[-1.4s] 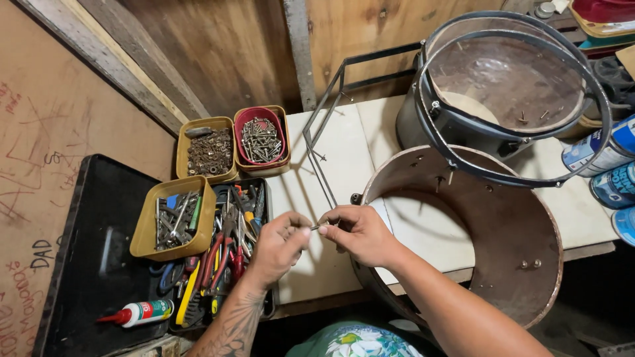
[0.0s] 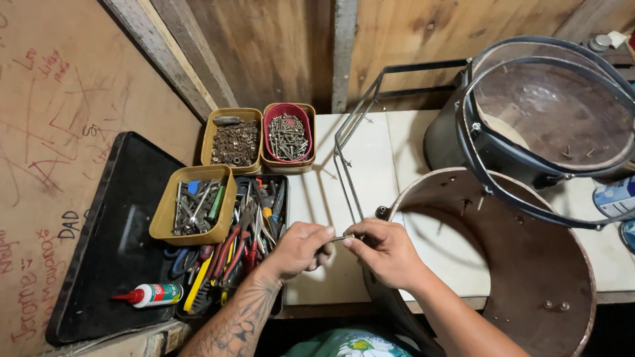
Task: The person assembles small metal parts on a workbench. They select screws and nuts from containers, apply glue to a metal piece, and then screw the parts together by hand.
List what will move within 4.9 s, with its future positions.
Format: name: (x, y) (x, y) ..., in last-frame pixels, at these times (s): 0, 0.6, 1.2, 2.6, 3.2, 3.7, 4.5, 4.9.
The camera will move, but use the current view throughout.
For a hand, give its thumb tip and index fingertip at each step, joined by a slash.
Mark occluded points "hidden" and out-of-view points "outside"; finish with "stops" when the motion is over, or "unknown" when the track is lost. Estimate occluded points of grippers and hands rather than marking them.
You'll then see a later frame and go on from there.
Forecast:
chrome drum lug: hidden hidden (312, 190) (368, 240) (361, 232) (364, 226) (365, 224) (391, 203)
long steel bolt: (338, 239) (297, 179) hidden hidden hidden hidden hidden hidden
small threaded nut insert: (350, 236) (353, 229) hidden (343, 226) (327, 218) (327, 219) (329, 227) (334, 229)
left hand: (333, 231)/(332, 251) (303, 182)/(308, 177) (321, 188)/(327, 180) (340, 230)/(343, 222) (322, 220)/(334, 211) (321, 219)/(331, 215) (326, 228)/(317, 211) (333, 232)/(321, 216)
right hand: (345, 240)/(344, 238) (351, 233)/(350, 233) (366, 216)/(359, 214) (376, 211)/(355, 219) (358, 244)/(349, 219) (367, 226)/(352, 214) (370, 217)/(360, 204) (396, 201)/(392, 178)

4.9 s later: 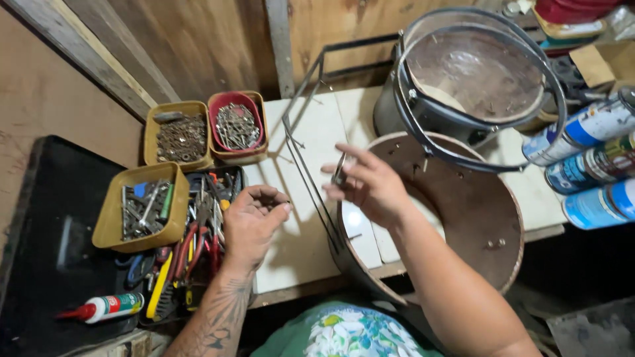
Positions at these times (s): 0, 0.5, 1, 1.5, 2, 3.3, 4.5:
chrome drum lug: (340, 170) (414, 169) (459, 221) (447, 230) (446, 239) (454, 255) (453, 262)
small threaded nut insert: (289, 202) (304, 218) (370, 251) (423, 280) (428, 289) (436, 293) (437, 300)
left hand: (288, 206)/(275, 192) (304, 222)/(285, 208) (371, 256)/(352, 243) (425, 286)/(404, 272) (430, 296)/(410, 283) (438, 300)/(418, 286) (439, 305)/(422, 295)
right hand: (344, 166)/(339, 145) (420, 170)/(415, 142) (463, 221)/(453, 196) (458, 226)/(438, 209) (444, 251)/(439, 220) (448, 270)/(443, 243) (450, 273)/(441, 251)

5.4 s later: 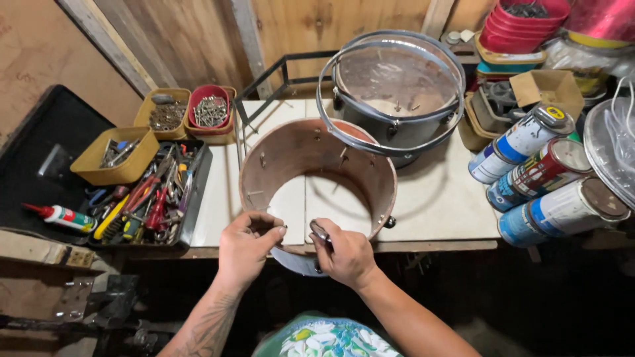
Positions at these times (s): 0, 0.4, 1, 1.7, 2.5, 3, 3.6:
chrome drum lug: (319, 232) (355, 238) (368, 242) (381, 249) (392, 221) (393, 212) (393, 212)
small threaded nut insert: (285, 227) (283, 225) hidden hidden (330, 213) (241, 161) hidden
open wooden drum shell: (317, 193) (338, 201) (344, 204) (348, 211) (354, 202) (358, 202) (358, 210)
black metal bracket frame: (241, 109) (244, 122) (242, 127) (233, 135) (229, 144) (226, 140) (226, 128)
left hand: (281, 229)/(272, 220) (280, 229)/(272, 220) (315, 215)/(313, 211) (320, 239)/(322, 232) (327, 215)/(320, 207) (241, 166)/(235, 159) (369, 89)/(377, 86)
right hand: (313, 237)/(316, 222) (347, 242)/(355, 227) (359, 244)/(368, 229) (372, 253)/(381, 240) (386, 223)/(389, 210) (380, 215)/(390, 211) (383, 213)/(397, 207)

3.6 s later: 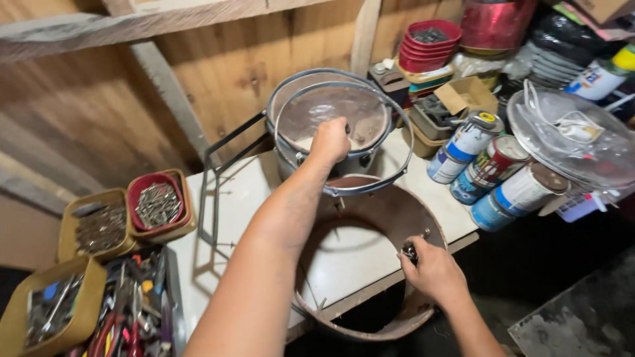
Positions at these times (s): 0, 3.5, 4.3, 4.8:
chrome drum lug: (409, 252) (444, 257) (392, 236) (376, 255)
open wooden drum shell: (369, 258) (393, 244) (375, 252) (375, 252)
left hand: (338, 139)/(344, 133) (120, 173)/(118, 147) (276, 215)/(281, 195) (348, 256)/(346, 236)
right hand: (401, 257)/(410, 245) (428, 255)/(433, 247) (403, 239)/(391, 221) (390, 252)/(372, 233)

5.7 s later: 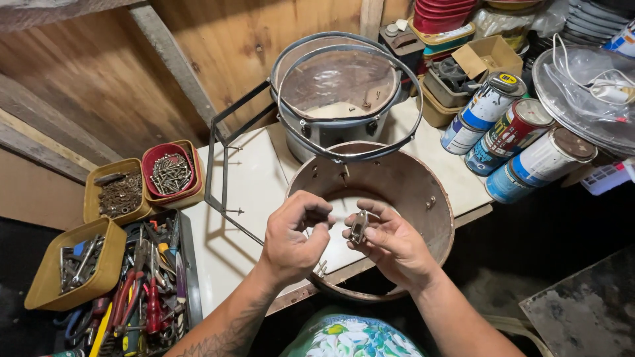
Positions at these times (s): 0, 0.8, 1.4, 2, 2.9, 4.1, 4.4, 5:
chrome drum lug: (358, 227) (400, 233) (404, 205) (402, 211) (374, 202) (344, 197) (346, 199) (357, 198)
left hand: (323, 220)/(330, 211) (349, 112)/(350, 108) (341, 112)/(340, 111) (357, 108)/(354, 107) (369, 208)/(368, 203) (138, 210)/(135, 211) (77, 187)/(78, 182) (103, 193)/(105, 191)
right hand: (369, 231)/(359, 203) (403, 240)/(405, 218) (411, 212)/(408, 194) (409, 218)/(407, 197) (376, 208)/(374, 188) (354, 204)/(346, 180) (353, 204)/(347, 184) (361, 202)/(360, 185)

